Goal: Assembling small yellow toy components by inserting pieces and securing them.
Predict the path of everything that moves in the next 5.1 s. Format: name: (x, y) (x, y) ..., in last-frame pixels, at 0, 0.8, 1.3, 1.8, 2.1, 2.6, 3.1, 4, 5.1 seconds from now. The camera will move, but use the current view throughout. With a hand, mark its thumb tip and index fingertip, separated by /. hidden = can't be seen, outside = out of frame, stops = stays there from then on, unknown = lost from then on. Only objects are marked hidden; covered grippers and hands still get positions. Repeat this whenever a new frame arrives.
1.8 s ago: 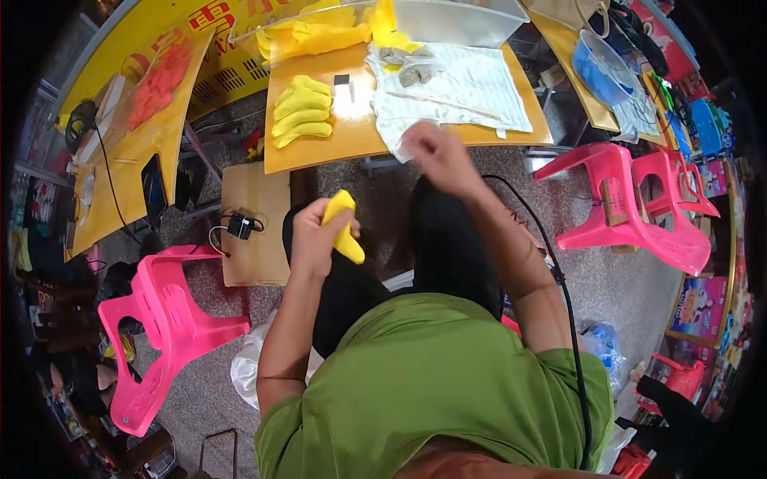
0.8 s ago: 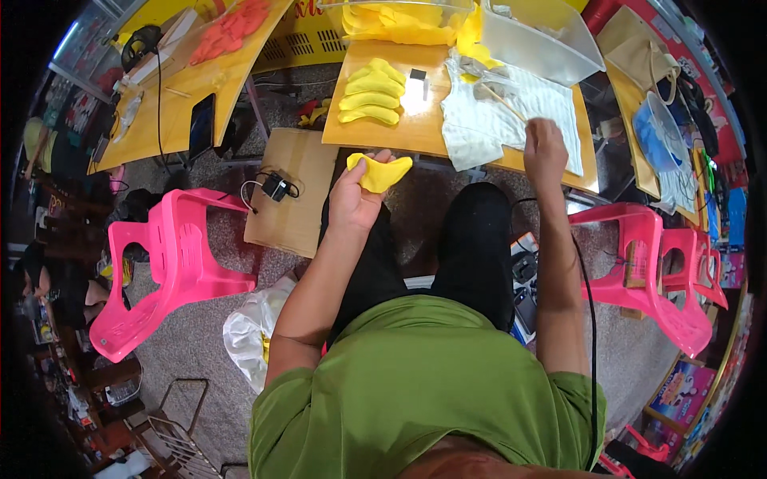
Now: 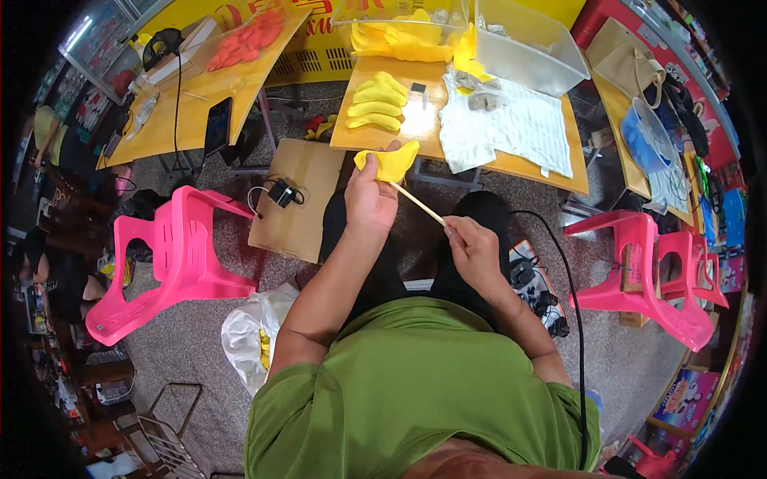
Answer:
yellow fabric toy piece: (389, 163) (387, 162) (417, 183) (434, 202) (428, 204) (426, 208) (424, 203) (429, 200) (434, 224)
thin wooden stick: (427, 210) (427, 210) (434, 215) (438, 224) (435, 225) (432, 227) (429, 226) (433, 226) (428, 236)
left hand: (365, 154)/(379, 145) (361, 155)/(377, 145) (399, 171)/(407, 164) (430, 192)/(437, 188) (412, 184)/(421, 183) (409, 187)/(422, 174) (416, 183)/(423, 182) (422, 186)/(428, 184) (418, 202)/(433, 208)
right hand: (449, 229)/(448, 221) (451, 228)/(451, 221) (444, 227)/(438, 224) (443, 234)/(440, 228) (441, 235)/(439, 229) (439, 237)/(432, 232) (435, 238)/(430, 233) (440, 236)/(433, 233) (439, 243)/(430, 241)

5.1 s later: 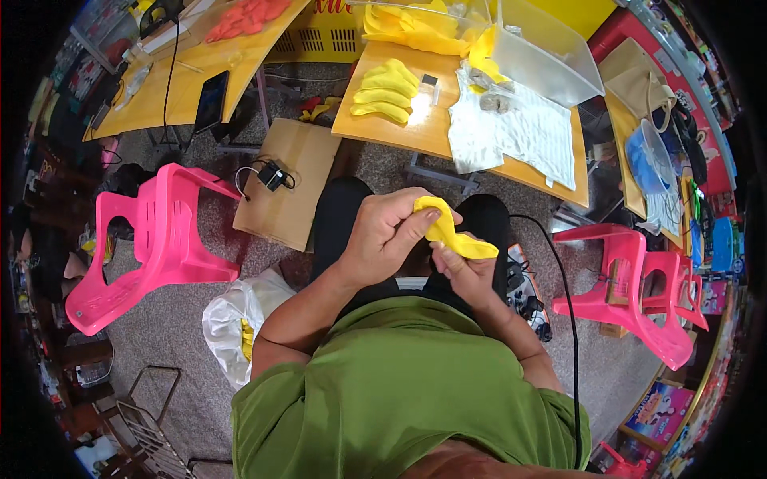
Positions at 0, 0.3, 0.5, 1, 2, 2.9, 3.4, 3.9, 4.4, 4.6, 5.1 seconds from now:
yellow fabric toy piece: (448, 234) (437, 224) (437, 220) (434, 226) (428, 218) (426, 200) (416, 210) (419, 210) (415, 222) (414, 230) (416, 232)
thin wooden stick: (436, 243) (429, 245) (431, 241) (433, 249) (419, 243) (436, 237) (431, 240) (432, 246) (428, 250) (428, 248) (430, 243)
left hand: (435, 210)/(447, 216) (421, 208)/(431, 211) (418, 199)/(437, 202) (408, 197)/(430, 188) (411, 195)/(426, 199) (427, 209)/(424, 182) (409, 181)/(409, 187) (412, 188)/(407, 195) (427, 192)/(420, 190) (435, 204)/(427, 202) (439, 208)/(429, 208)
right hand: (444, 249)/(434, 246) (431, 256)/(423, 256) (438, 251)/(430, 246) (441, 257)/(428, 258) (426, 248)/(416, 254) (442, 243)/(432, 248) (434, 249)/(424, 253) (436, 249)/(427, 254) (431, 252)/(422, 252) (426, 254)/(421, 254) (426, 259)/(421, 259)

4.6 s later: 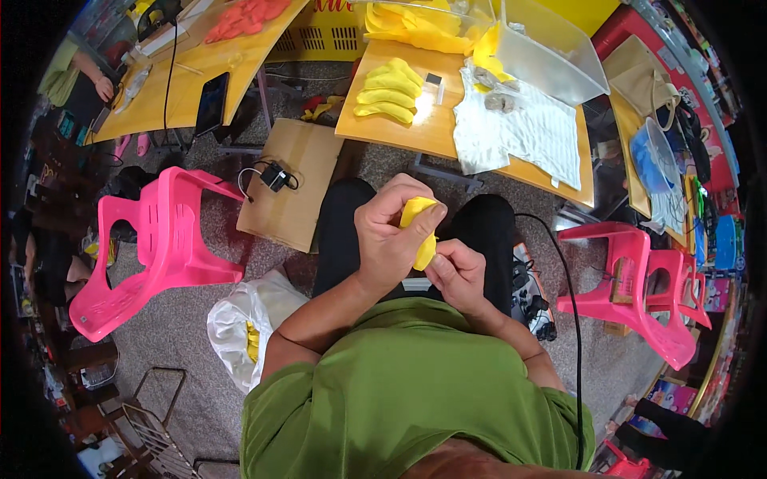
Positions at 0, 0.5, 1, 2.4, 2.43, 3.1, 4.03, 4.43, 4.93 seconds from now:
yellow fabric toy piece: (421, 235) (423, 237) (419, 223) (449, 102) stops
thin wooden stick: (434, 251) (436, 247) (437, 242) (505, 142) stops
small clear bag of gray filling: (500, 102) (500, 102) (500, 102) (507, 98) (509, 98) (494, 152) (435, 194) (421, 205) (417, 211)
left hand: (442, 209)/(434, 207) (446, 214)/(436, 214) (416, 191)/(431, 191) (452, 115)/(445, 83) (457, 115)/(449, 83) (467, 147)/(469, 137) (414, 198)/(413, 189) (405, 221)/(403, 210) (401, 233)/(397, 221)
right hand: (432, 258)/(427, 257) (432, 263)/(427, 262) (441, 250)/(436, 252) (506, 109)/(513, 112) (507, 107)/(512, 110) (482, 171)/(470, 149) (424, 202)/(415, 194) (416, 208)/(412, 201) (415, 213)/(408, 207)

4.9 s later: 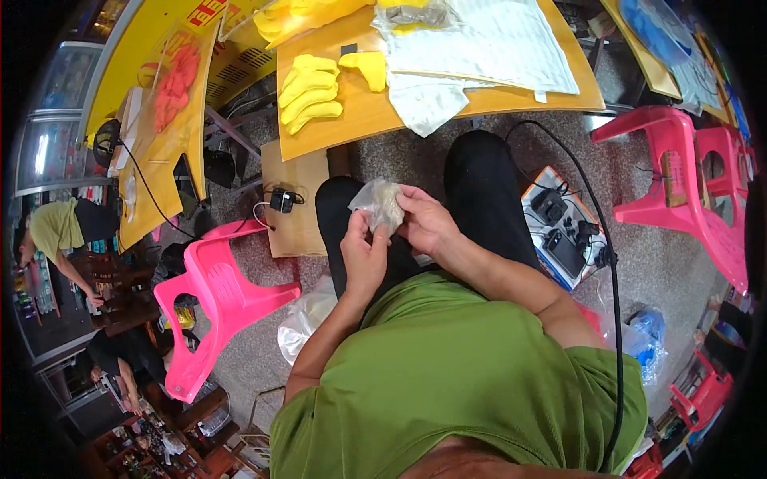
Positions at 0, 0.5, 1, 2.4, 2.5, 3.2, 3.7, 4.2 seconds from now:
yellow fabric toy piece: (368, 67) (368, 67) (368, 67) (368, 67) (368, 67) (370, 58) (394, 170) (410, 241)
small clear bag of gray filling: (380, 206) (385, 209) (356, 265) (353, 283) (354, 275) (431, 130) (410, 154) (366, 242)
left hand: (385, 226)/(378, 214) (386, 244)/(383, 224) (379, 236)/(384, 235) (417, 262)/(417, 257) (413, 253)/(414, 247) (378, 68)/(363, 60) (399, 189)/(388, 169) (405, 223)/(406, 224)
right hand: (398, 195)/(391, 189) (400, 206)/(392, 193) (404, 241)/(400, 230) (413, 269)/(409, 252) (414, 268)/(414, 250) (458, 154)/(447, 158) (421, 158)/(423, 146) (413, 231)/(410, 209)

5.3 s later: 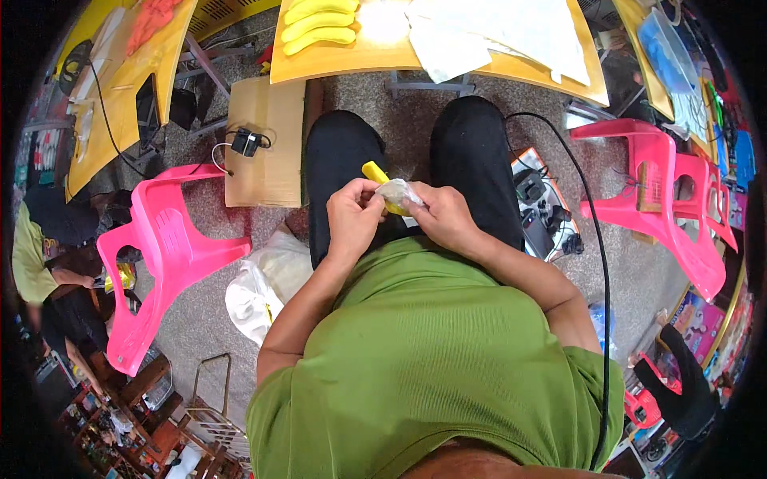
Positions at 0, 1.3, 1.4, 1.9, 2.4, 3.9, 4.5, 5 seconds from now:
yellow fabric toy piece: (381, 186) (370, 196) (371, 197) (368, 195) (348, 199) (345, 193) (354, 192) (369, 197)
small clear bag of gray filling: (399, 195) (399, 203) (401, 200) (401, 193) (380, 201) (378, 211) (373, 221) (405, 211)
left hand: (380, 193)/(383, 191) (374, 197)/(373, 198) (375, 200)/(374, 200) (376, 206)/(370, 204) (362, 206)/(358, 206) (368, 207)/(357, 214) (362, 201)/(352, 205) (353, 197)/(356, 188)
right hand: (406, 202)/(399, 191) (400, 211)/(395, 194) (403, 207)/(397, 193) (394, 195)/(396, 193) (375, 209)/(377, 201) (382, 194)/(378, 188) (375, 218)/(377, 208) (394, 194)/(396, 195)

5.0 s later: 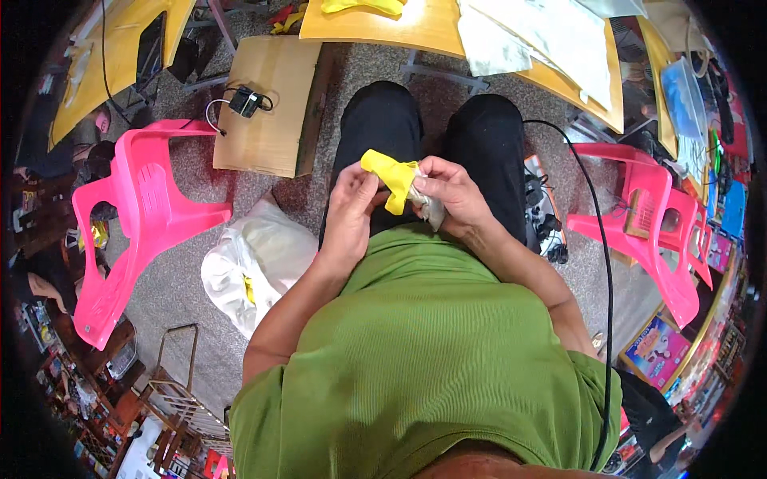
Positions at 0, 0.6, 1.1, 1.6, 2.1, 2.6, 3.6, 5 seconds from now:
yellow fabric toy piece: (393, 177) (400, 181) (399, 185) (394, 184) (404, 188) (414, 182) (411, 192) (400, 186)
left hand: (370, 175)/(373, 166) (408, 187)/(407, 169) (404, 181)/(407, 175) (406, 185)/(405, 173) (422, 199)/(401, 168) (433, 213)/(422, 215) (417, 191)/(412, 176) (403, 178)/(413, 184)
right hand: (416, 179)/(416, 179) (413, 181)/(420, 170) (422, 187)/(424, 177) (411, 187)/(412, 179) (418, 189)/(413, 181) (427, 175)/(424, 173) (419, 188)/(415, 185) (417, 185)/(421, 159)

